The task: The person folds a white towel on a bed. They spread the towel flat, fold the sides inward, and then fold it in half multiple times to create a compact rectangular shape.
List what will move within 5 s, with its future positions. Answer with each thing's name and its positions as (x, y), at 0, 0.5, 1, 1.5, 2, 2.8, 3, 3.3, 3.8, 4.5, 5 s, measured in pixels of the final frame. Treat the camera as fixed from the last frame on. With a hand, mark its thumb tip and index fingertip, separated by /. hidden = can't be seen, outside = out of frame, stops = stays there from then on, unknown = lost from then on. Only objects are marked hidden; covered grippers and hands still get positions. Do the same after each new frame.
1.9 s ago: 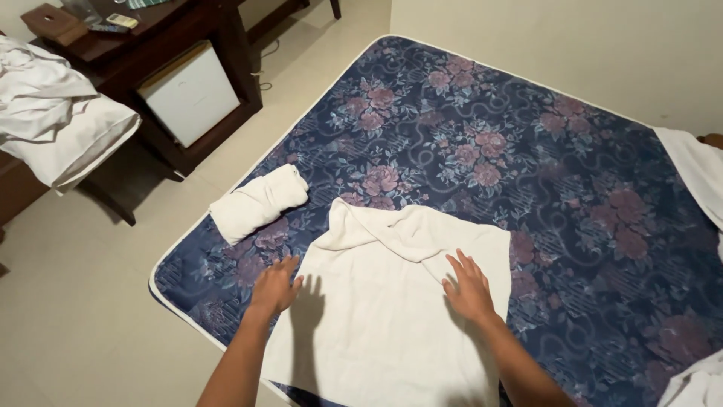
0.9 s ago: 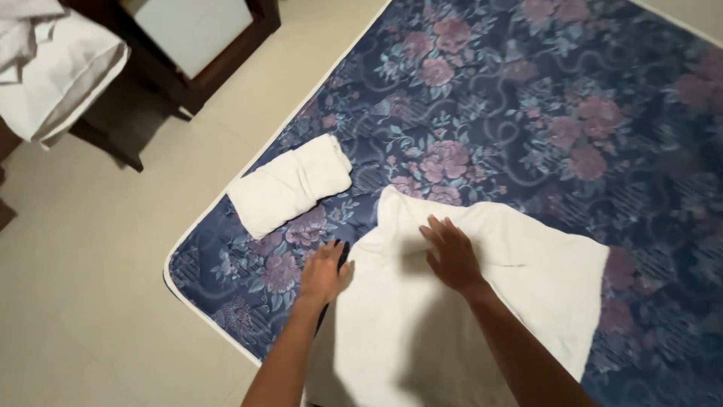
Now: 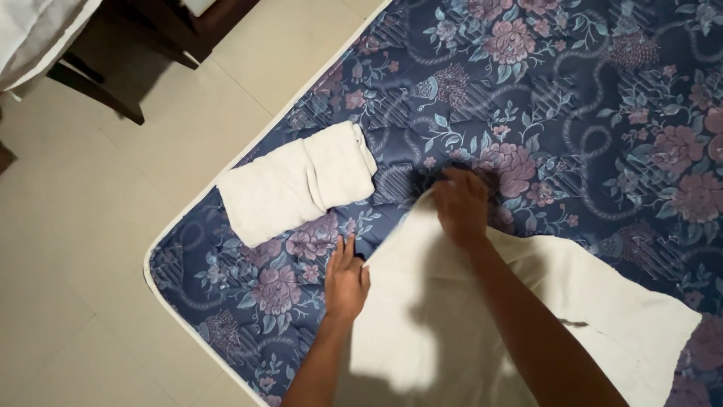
white towel: (486, 356) (482, 350) (485, 355) (492, 361) (489, 360) (514, 378) (515, 382) (510, 378) (497, 359) (472, 346) (478, 351)
left hand: (369, 267)/(364, 264) (368, 253)/(363, 240) (445, 242)/(448, 223) (496, 227)/(500, 211) (502, 193)/(496, 187) (467, 193)/(469, 186) (455, 183)/(456, 172) (447, 183)/(447, 170) (502, 252)/(515, 230) (595, 313)/(591, 296) (632, 284)/(642, 274)
right hand: (437, 193)/(436, 189) (441, 210)/(449, 190) (507, 284)/(526, 257) (576, 285)/(587, 264) (574, 265)/(588, 244) (535, 267)/(546, 242) (529, 268)/(542, 245) (509, 277)/(540, 240) (532, 299)/(559, 261) (638, 341)/(665, 327) (709, 332)/(716, 331)

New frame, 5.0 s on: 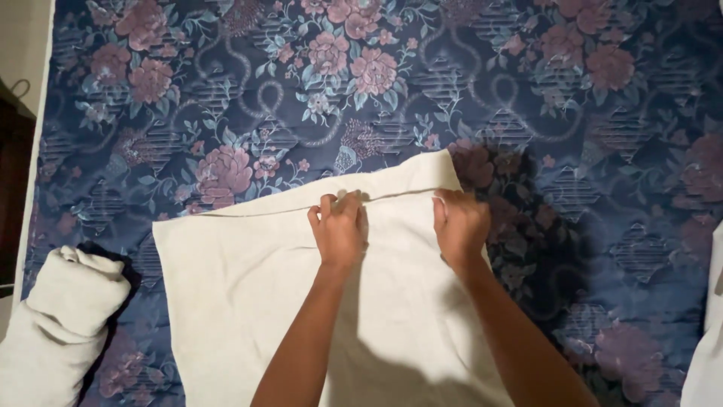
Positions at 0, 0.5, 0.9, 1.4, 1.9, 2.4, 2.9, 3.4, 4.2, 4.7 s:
white towel: (339, 339) (343, 335) (348, 334) (344, 339) (346, 322) (355, 309) (350, 304) (356, 309) (366, 312) (373, 310)
left hand: (361, 208)/(360, 194) (371, 201)/(371, 190) (388, 223)/(375, 194) (377, 229)/(363, 200) (458, 285)/(457, 252) (457, 279)/(455, 244) (461, 279)/(454, 245) (464, 281)/(454, 246) (473, 284)/(468, 246) (498, 260)/(500, 254)
right hand: (435, 199)/(437, 194) (423, 215)/(444, 178) (402, 227)/(414, 194) (425, 244)/(428, 217) (490, 272)/(487, 260) (471, 280)/(473, 257) (474, 282)/(478, 271) (484, 286)/(485, 288) (503, 290)/(512, 287) (521, 288)/(528, 288)

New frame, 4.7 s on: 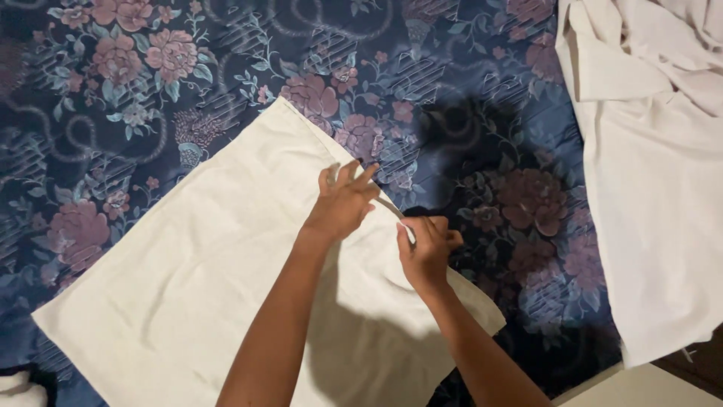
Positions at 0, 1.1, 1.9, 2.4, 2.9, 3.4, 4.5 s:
white towel: (262, 311) (268, 303) (283, 299) (276, 295) (280, 305) (271, 312) outside
left hand: (372, 210)/(375, 202) (419, 258)/(417, 232) (443, 286)/(443, 253) (467, 347)/(461, 301) (379, 405)/(385, 366) outside outside
right hand: (398, 227)/(402, 224) (458, 279)/(466, 267) (490, 297)/(500, 299) (485, 332)/(473, 297) (483, 331)/(472, 304) (475, 331)/(468, 307) outside

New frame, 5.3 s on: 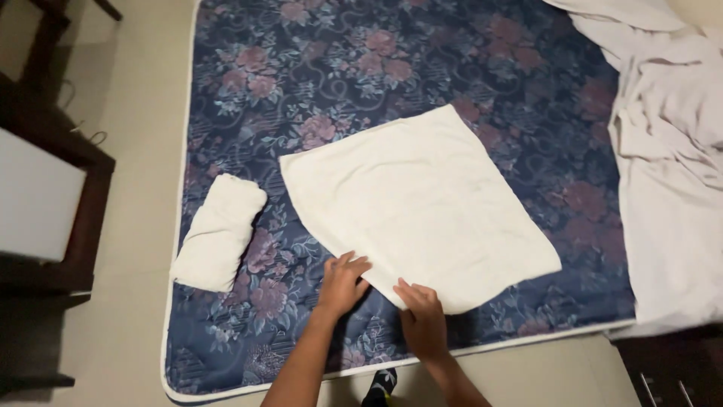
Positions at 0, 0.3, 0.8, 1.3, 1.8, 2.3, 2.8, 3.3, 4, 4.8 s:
white towel: (418, 209) (390, 194) (365, 189) (370, 182) (361, 156) (367, 143) (368, 142) (353, 138) (361, 142) (350, 173)
left hand: (366, 281)/(371, 265) (368, 287)/(376, 274) (350, 271)/(352, 267) (322, 259)/(326, 248) (258, 203)/(261, 182) (264, 182)/(268, 167) (270, 175)/(274, 163) (265, 169)/(277, 163) (268, 161)/(271, 158) (268, 174)/(270, 164)
right hand: (407, 309)/(396, 287) (386, 290)/(381, 272) (352, 278)/(357, 283) (353, 257)/(359, 256) (307, 191)/(309, 190) (270, 164)/(271, 160) (272, 171)/(271, 158) (275, 199)/(279, 180) (338, 231)/(343, 217) (414, 224)/(415, 213)

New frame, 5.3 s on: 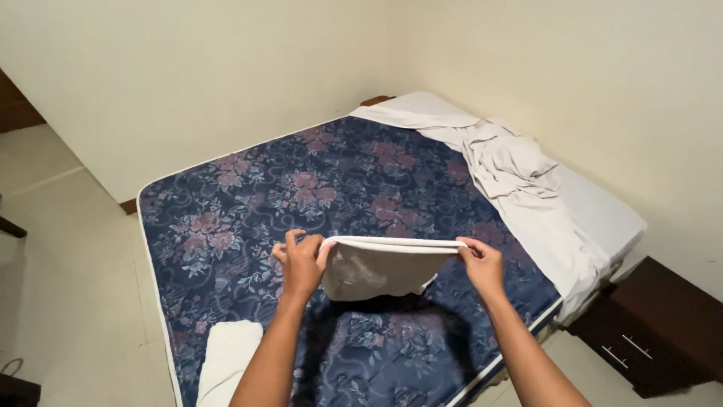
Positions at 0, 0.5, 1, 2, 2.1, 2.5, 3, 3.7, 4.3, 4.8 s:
white towel: (386, 266) (398, 280) (380, 285) (371, 279) (371, 277) (368, 255) (356, 261) (371, 304) (369, 333) (374, 388)
left hand: (332, 244)/(322, 240) (336, 249)/(331, 245) (308, 248)/(303, 247) (302, 251)/(298, 250) (302, 253)/(299, 254) (312, 252)/(288, 235) (294, 255)/(284, 245) (317, 319)/(314, 315) (334, 402)/(331, 393) outside
right hand: (461, 246)/(458, 239) (476, 228)/(469, 222) (445, 225)/(440, 221) (426, 228)/(426, 224) (426, 228)/(425, 222) (408, 232)/(412, 199) (411, 226)/(409, 210) (435, 271)/(432, 264) (449, 327)/(444, 319) (477, 391)/(470, 383)

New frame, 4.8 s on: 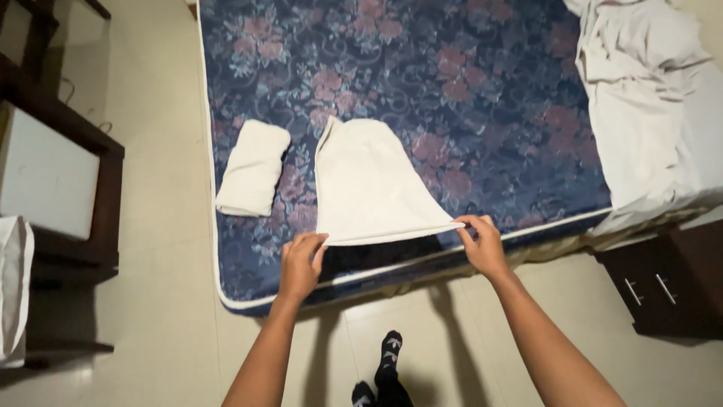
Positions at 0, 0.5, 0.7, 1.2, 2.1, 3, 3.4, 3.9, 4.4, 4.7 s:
white towel: (371, 190) (368, 221) (369, 224) (375, 205) (370, 189) (374, 186) (373, 197) stops
left hand: (324, 247)/(325, 237) (326, 317)/(327, 307) (327, 316)/(329, 304) (330, 282)/(331, 273) (332, 222)/(330, 218) (353, 258)/(350, 229) (361, 272)/(355, 243) (349, 243)/(346, 234) (351, 235)/(349, 225) (373, 276)/(369, 245)
right hand: (460, 228)/(457, 220) (456, 290)/(450, 280) (456, 290)/(451, 280) (452, 259)/(452, 253) (424, 206)/(425, 199) (424, 249)/(412, 226) (430, 258)/(415, 238) (422, 229)/(416, 218) (424, 219)/(419, 210) (423, 263)/(423, 226)

